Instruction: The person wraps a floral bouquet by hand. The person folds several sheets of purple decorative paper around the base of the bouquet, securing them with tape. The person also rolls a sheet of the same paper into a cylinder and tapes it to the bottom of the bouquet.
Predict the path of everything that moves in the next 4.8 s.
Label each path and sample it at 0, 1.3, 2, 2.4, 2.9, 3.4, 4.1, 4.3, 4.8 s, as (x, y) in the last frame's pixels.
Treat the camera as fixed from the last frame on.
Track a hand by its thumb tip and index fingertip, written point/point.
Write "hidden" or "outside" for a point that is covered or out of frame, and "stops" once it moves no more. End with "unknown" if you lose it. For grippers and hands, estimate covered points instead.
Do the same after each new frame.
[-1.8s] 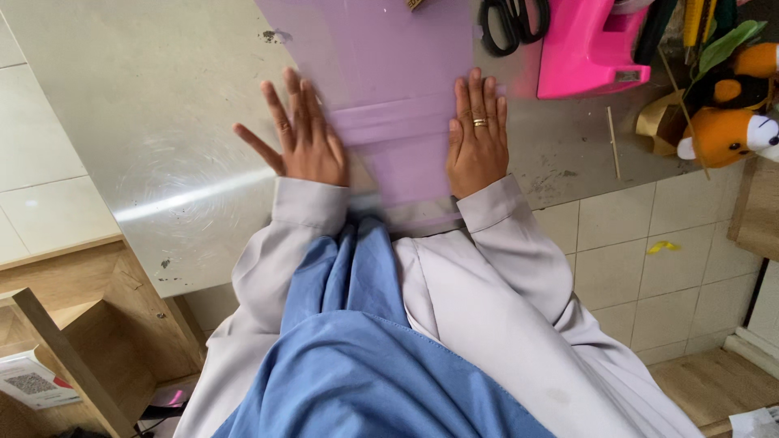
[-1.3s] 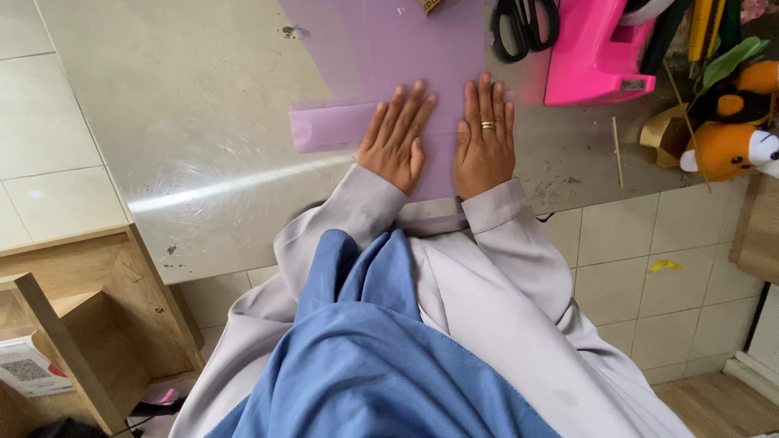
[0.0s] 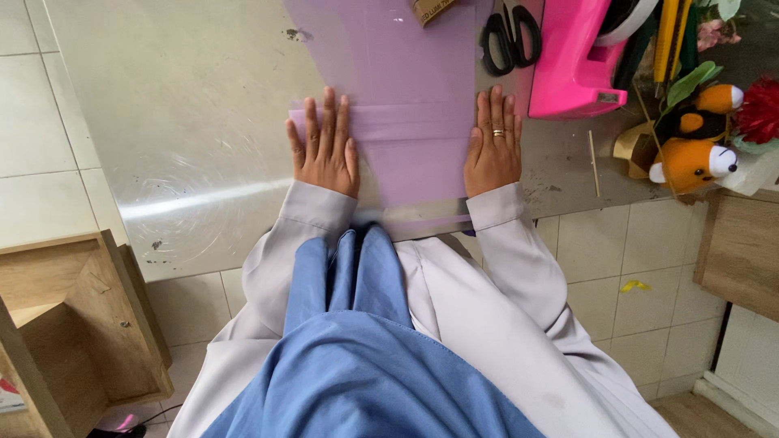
folded purple paper strip: (402, 122) (375, 117) (403, 165) (484, 183) (461, 156) (452, 143) stops
left hand: (351, 148)/(348, 106) (287, 119)/(282, 125) (285, 132)/(276, 129) (444, 129)/(433, 120) (420, 110)/(403, 109) (401, 78)/(381, 88) (431, 101)/(424, 45) (435, 104)/(430, 48) (436, 103)/(420, 65)
right hand: (478, 135)/(483, 100) (482, 98)/(497, 52) (512, 143)/(498, 117) (534, 166)/(542, 107) (439, 63)/(440, 66) (426, 50)/(435, 50) (433, 43)/(443, 46) (433, 42)/(454, 40) (439, 48)/(415, 34)

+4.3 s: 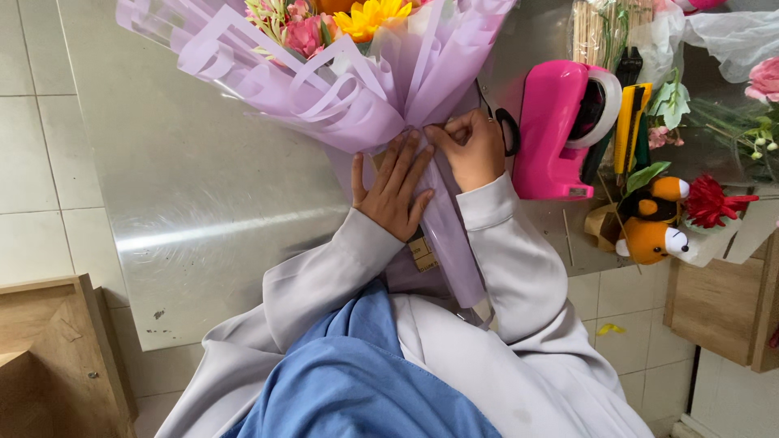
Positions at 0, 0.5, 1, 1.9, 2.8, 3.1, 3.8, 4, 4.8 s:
left hand: (433, 195)/(431, 152) (435, 194)/(421, 162) (435, 196)/(418, 164) (436, 188)/(418, 151) (435, 187)/(420, 150) (437, 187)/(422, 149) (440, 190)/(428, 152) (440, 190)/(426, 151) (434, 191)/(421, 149)
right hand: (431, 137)/(448, 135) (440, 156)/(419, 143) (434, 158)/(419, 136) (430, 154)/(414, 135) (594, 189)/(590, 186) (584, 169)/(578, 175) (568, 210)/(557, 213) (558, 204)/(548, 209) (438, 148)/(447, 148)

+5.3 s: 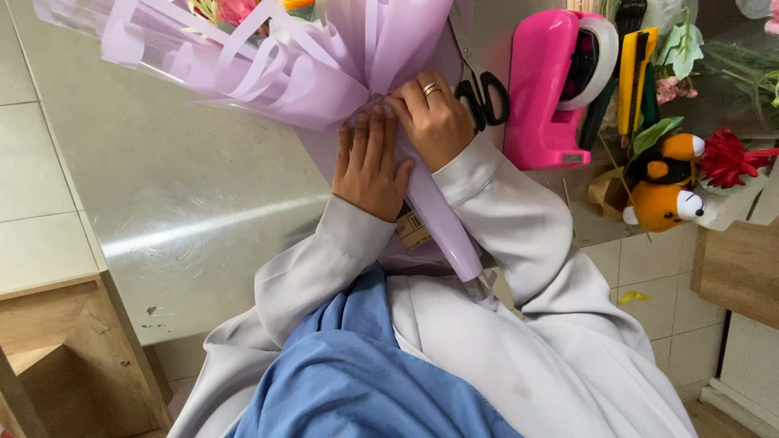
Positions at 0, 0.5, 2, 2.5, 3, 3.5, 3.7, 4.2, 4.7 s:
folded purple paper strip: (432, 204) (433, 212) (435, 205) (439, 203) (439, 206) (438, 219) (440, 217) (442, 220) (431, 225)
left hand: (413, 162)/(388, 122) (417, 162)/(394, 121) (415, 161)/(393, 120) (419, 163)/(395, 121) (418, 162)/(394, 121) (416, 171)/(400, 167) (414, 174)/(407, 161) (406, 177)/(402, 169) (404, 175)/(398, 164)
right hand: (390, 97)/(407, 105) (387, 104)/(415, 97) (581, 141)/(584, 151) (587, 158)/(584, 169) (498, 205)/(493, 207) (361, 127)/(370, 121) (355, 123)/(369, 120) (356, 114)/(373, 118) (371, 101)/(389, 119)

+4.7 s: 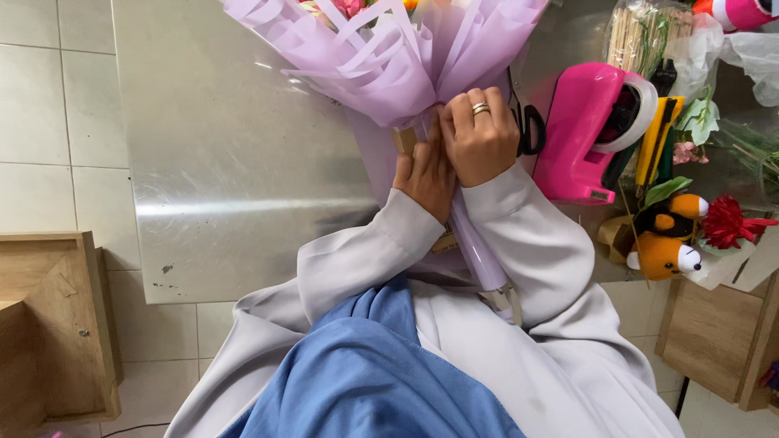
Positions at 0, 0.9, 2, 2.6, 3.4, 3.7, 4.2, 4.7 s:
flower bouquet in purple wrap with cardboard base: (408, 58) (408, 58) (414, 47) outside outside outside outside outside
folded purple paper strip: (469, 229) (466, 233) (463, 210) (351, 172) (229, 169) (247, 179) (102, 209) (281, 98)
purple wrapping paper sheet: hidden hidden hidden hidden hidden hidden outside (625, 65)
purple wrapping paper sheet: hidden hidden hidden (433, 114) (408, 116) (457, 145) stops
left hand: (448, 180)/(445, 168) (445, 177)/(446, 168) (423, 128)/(390, 126) (304, 53)/(275, 39) outside outside/(301, 8) outside outside
right hand: (440, 105)/(453, 124) (449, 127)/(417, 130) (468, 134)/(470, 128) (490, 161)/(490, 143) (393, 170)/(390, 124) (391, 93)/(432, 13) outside (777, 59)/outside

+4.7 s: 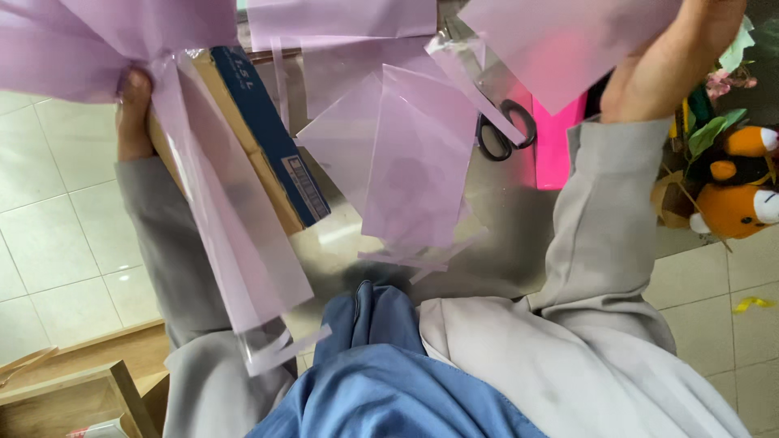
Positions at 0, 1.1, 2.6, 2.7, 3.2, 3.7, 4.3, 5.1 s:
flower bouquet in purple wrap with cardboard base: (134, 43) (232, 168) stops
folded purple paper strip: (231, 213) (245, 194) stops
purple wrapping paper sheet: (560, 43) (668, 148) (481, 168) (492, 161) (458, 182) stops
purple wrapping paper sheet: (420, 158) (420, 166) (367, 307) (373, 311) (389, 245) (358, 258) (296, 276) (299, 269)
purple wrapping paper sheet: (347, 67) (347, 67) (347, 67) (347, 67) (347, 67) (347, 67) (357, 99) (380, 205)
left hand: (139, 86)/(156, 62) (458, 264)/(442, 212) (389, 326)/(386, 326) (391, 330)/(389, 319) (383, 291)/(382, 286) (341, 294)/(344, 295) (283, 316)/(288, 312) (287, 309)/(285, 313)
right hand: outside (686, 137)/(691, 98) (510, 140)/(514, 135) (518, 135)/(545, 106) (461, 223)/(469, 196) (461, 139)/(464, 122) (394, 101)/(408, 40) (395, 235)/(385, 185)

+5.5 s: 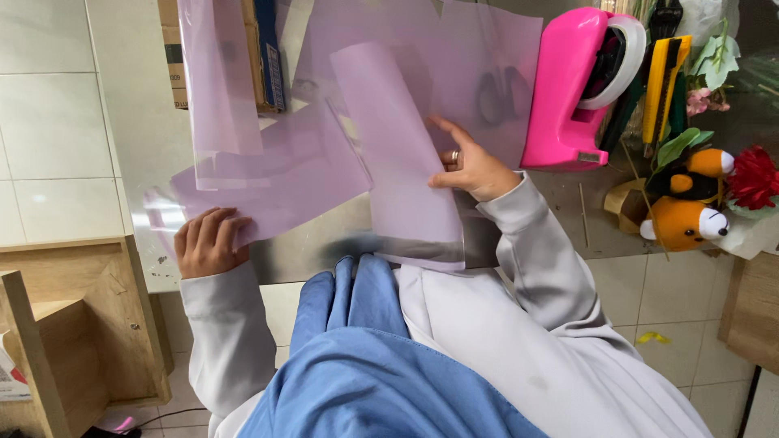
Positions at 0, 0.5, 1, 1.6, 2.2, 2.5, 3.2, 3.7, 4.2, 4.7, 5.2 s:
flower bouquet in purple wrap with cardboard base: (219, 49) (219, 49) (219, 49) (219, 49) (219, 49) (219, 49) (219, 49) outside outside outside outside
folded purple paper strip: (222, 85) (222, 85) (222, 85) (222, 85) (222, 85) (222, 85) (222, 85) (213, 64) (385, 89) (495, 187) (495, 187)
purple wrapping paper sheet: (489, 91) (489, 91) (489, 91) (477, 119) (360, 144) (402, 148) (412, 100) (485, 84) (690, 45) (613, 126) (680, 146)
purple wrapping paper sheet: (274, 176) (351, 129) (331, 122) stops
purple wrapping paper sheet: (402, 152) (536, 124) (323, 118) (349, 136) (344, 156) (382, 170) (418, 126) (490, 84) (772, 15) (702, 141) outside
left hand: (247, 227)/(246, 230) (346, 205)/(335, 178) (349, 144)/(357, 125) (350, 157)/(348, 157) (346, 155)/(339, 137) (393, 185)/(379, 156) (327, 178)/(296, 129) outside (330, 39)/(321, 44) (458, 106)/(432, 45) (491, 193)/(512, 105)
right hand: (429, 190)/(436, 124) (559, 156)/(632, 105) (411, 216)/(408, 183) (494, 201)/(493, 188) (405, 249)/(412, 194) (445, 189)/(472, 142) (484, 110)/(490, 119) (562, 70)/(565, 71) (722, 97)/(710, 92) (652, 138)/(669, 100) (682, 198)/(766, 114)

